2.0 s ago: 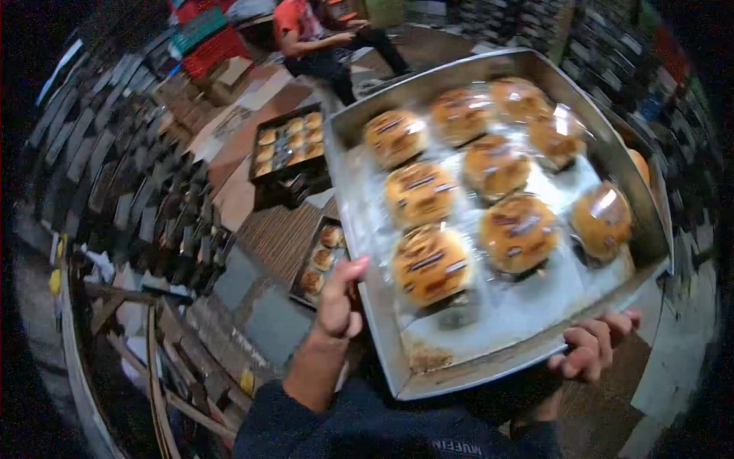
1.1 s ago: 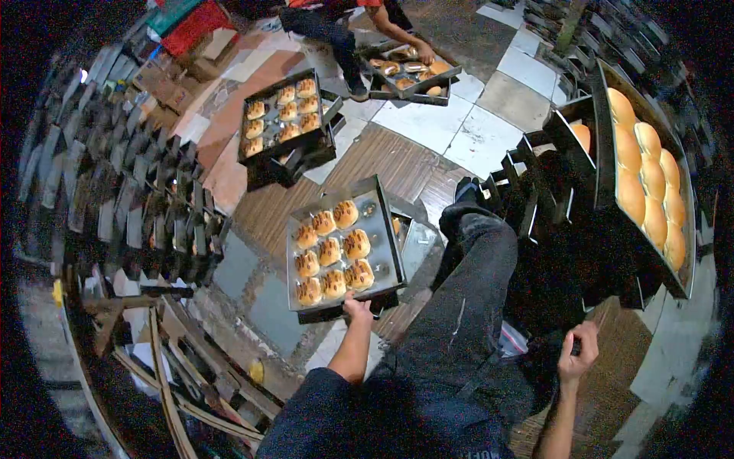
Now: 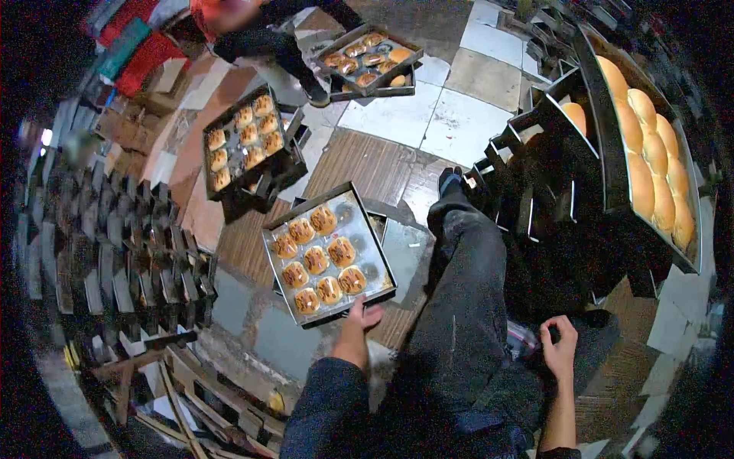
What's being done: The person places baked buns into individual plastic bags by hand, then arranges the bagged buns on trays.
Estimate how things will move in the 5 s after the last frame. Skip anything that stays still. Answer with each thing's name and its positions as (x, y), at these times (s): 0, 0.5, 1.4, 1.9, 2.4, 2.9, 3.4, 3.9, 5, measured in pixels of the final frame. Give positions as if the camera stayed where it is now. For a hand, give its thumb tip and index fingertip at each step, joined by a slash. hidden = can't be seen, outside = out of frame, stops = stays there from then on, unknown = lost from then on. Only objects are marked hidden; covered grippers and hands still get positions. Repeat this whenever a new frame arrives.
round golden bun: (627, 124) (627, 124) (627, 124) (627, 124) (623, 121) (655, 250) (576, 310) (522, 262) (526, 332)
clear plastic bag: hidden hidden (546, 317) (511, 248) (482, 255) (513, 259) (537, 275) (489, 257) (513, 325)
left hand: (361, 295)/(370, 304) (519, 298)/(516, 274) (555, 328)/(556, 312) (514, 229)/(518, 229) (491, 221)/(499, 221) (525, 231)/(525, 232) (605, 315)/(605, 263) (541, 282)/(573, 258) (536, 327)/(525, 293)
right hand: (546, 325)/(550, 325) (538, 329)/(529, 333) (606, 346)/(612, 341) (688, 184)/(683, 185) (619, 78)/(629, 98) (697, 264)/(684, 237) (602, 381)/(626, 349) (545, 404)/(545, 394) (593, 334)/(594, 328)

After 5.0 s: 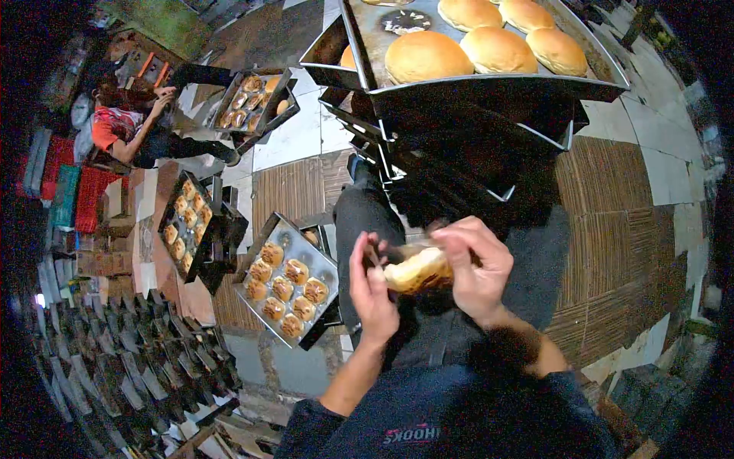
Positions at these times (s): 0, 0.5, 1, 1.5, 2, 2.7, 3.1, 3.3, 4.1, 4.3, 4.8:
round golden bun: (417, 270) (375, 238) (381, 261) (372, 248) (385, 14) stops
round golden bun: outside outside outside outside outside outside outside outside (461, 175) (422, 222) (358, 206)
clear plastic bag: (415, 267) (378, 246) (384, 264) (372, 248) (387, 16) stops
clear plastic bag: hidden hidden hidden hidden hidden (484, 239) (423, 199) (405, 215) (399, 205) (401, 202) (358, 211)
left hand: (380, 267)/(369, 240) (340, 256)/(335, 247) (341, 286)/(342, 288) (298, 253)/(310, 252) (448, 262)/(446, 245) (461, 253)/(462, 247) (376, 194)/(383, 190) (359, 191)/(365, 186) (331, 194)/(342, 192) (343, 215)/(373, 178) (315, 235)/(369, 181)
right hand: (436, 249)/(438, 242) (398, 235)/(400, 228) (413, 252)/(422, 269) (374, 266)/(360, 221) (493, 40)/(494, 43) (530, 243)/(533, 238) (500, 64)/(504, 59) outside (498, 175)/(485, 148) (450, 286)/(444, 230) (448, 333)/(432, 318)

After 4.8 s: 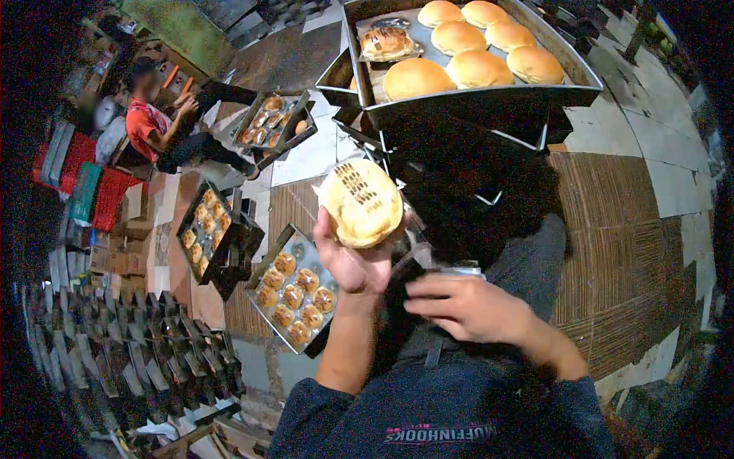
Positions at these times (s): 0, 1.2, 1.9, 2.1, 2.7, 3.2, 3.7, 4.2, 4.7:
round golden bun: (360, 203) (375, 236) (391, 277) (376, 275) (419, 17) (376, 17) stops
clear plastic bag: (362, 213) (383, 242) (393, 280) (384, 278) (421, 17) (377, 17) stops
clear plastic bag: hidden hidden hidden hidden hidden hidden (479, 229) (412, 207) (400, 209)
left hand: (319, 211)/(364, 174) (337, 244)/(333, 238) (351, 285)/(350, 289) (338, 280)/(339, 286) (368, 229)/(368, 228) (445, 283)/(439, 275) (440, 214)/(444, 216) (379, 198)/(383, 201) (368, 197)/(372, 198)
right hand: (431, 308)/(415, 291) (405, 219)/(405, 215) (416, 265)/(417, 280) (415, 255)/(416, 251) outside (453, 273)/(455, 266) (524, 225)/(523, 219) (509, 49)/(515, 48) (517, 62)/(524, 45)

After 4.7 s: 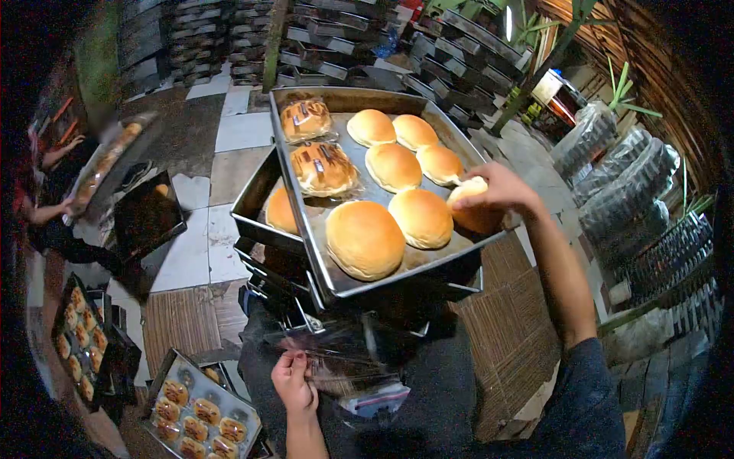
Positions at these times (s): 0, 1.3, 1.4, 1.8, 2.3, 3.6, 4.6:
round golden bun: (474, 204) (417, 412) (403, 395) (381, 426) (336, 373) (319, 395) (389, 359)
clear plastic bag: (338, 361) (346, 379) (341, 355) (336, 398) (324, 379) (318, 397) (390, 358)
left hand: (300, 353)/(301, 352) (429, 458)/(382, 382) (412, 449)/(363, 386) outside/(355, 386) (317, 409)/(336, 366) (307, 415)/(304, 414) (266, 415)/(269, 407)
right hand: (463, 205)/(467, 183) (453, 434)/(456, 435) (450, 434)/(450, 436) (438, 444)/(421, 450) (399, 449)/(390, 444) (344, 392)/(347, 387) (455, 375)/(447, 316)

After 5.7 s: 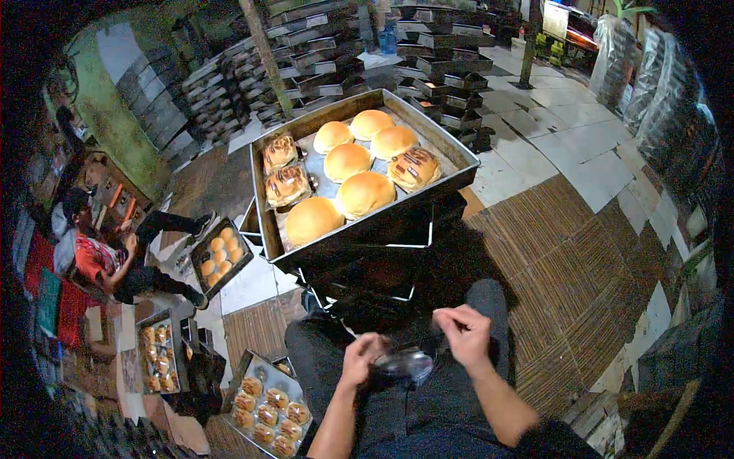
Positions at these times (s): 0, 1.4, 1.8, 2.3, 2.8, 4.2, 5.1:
round golden bun: (366, 194) (374, 295) (345, 340) (326, 328) (314, 339) (321, 343) (367, 274)
clear plastic bag: (407, 342) (345, 334) (327, 328) (336, 324) (326, 339) (323, 344) (367, 275)
left hand: (384, 343)/(386, 339) (287, 323)/(294, 321) (284, 344)/(310, 313) (311, 361)/(317, 321) (290, 344)/(302, 329) (286, 359)/(285, 361) (287, 356)/(291, 353)
right hand: (436, 319)/(434, 315) (380, 287)/(376, 266) (370, 370)/(346, 341) (346, 378)/(322, 363) (336, 413)/(332, 408) (318, 321)/(327, 330) (346, 255)/(350, 224)

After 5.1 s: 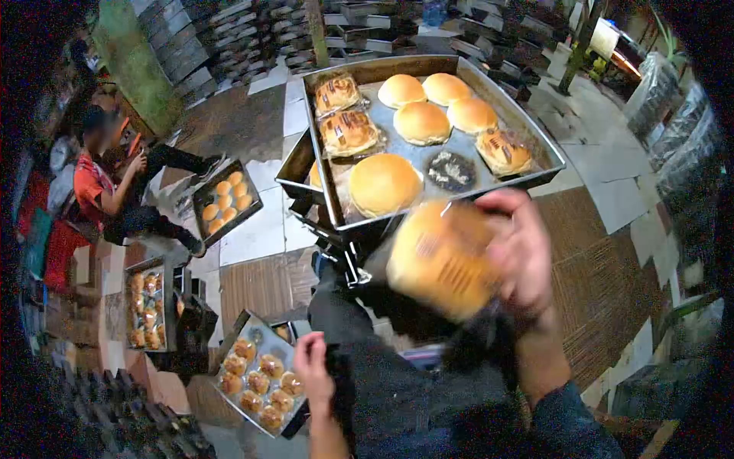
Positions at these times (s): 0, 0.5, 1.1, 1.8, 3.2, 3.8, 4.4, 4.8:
round golden bun: (445, 259) (447, 158) stops
round golden bun: (384, 184) (384, 184) (384, 184) (404, 193) (445, 337) (436, 330) (430, 335) (397, 332)
clear plastic bag: (445, 260) (449, 161) stops
clear plastic bag: hidden (400, 337) (437, 321) (369, 320) (394, 340) (378, 339) (381, 339) (368, 321)
left hand: (320, 342)/(324, 337) (420, 362)/(413, 356) (397, 316)/(400, 320) (337, 314)/(338, 308) (345, 331)/(343, 322) (325, 332)/(327, 320) (335, 336)/(331, 323) (339, 342)/(357, 305)
right hand: (478, 245)/(473, 204) (441, 348)/(441, 343) (486, 321)/(490, 318) (365, 174)/(375, 168) (472, 362)/(452, 315) (465, 338)/(436, 308) (459, 344)/(435, 323) (427, 363)/(416, 338)

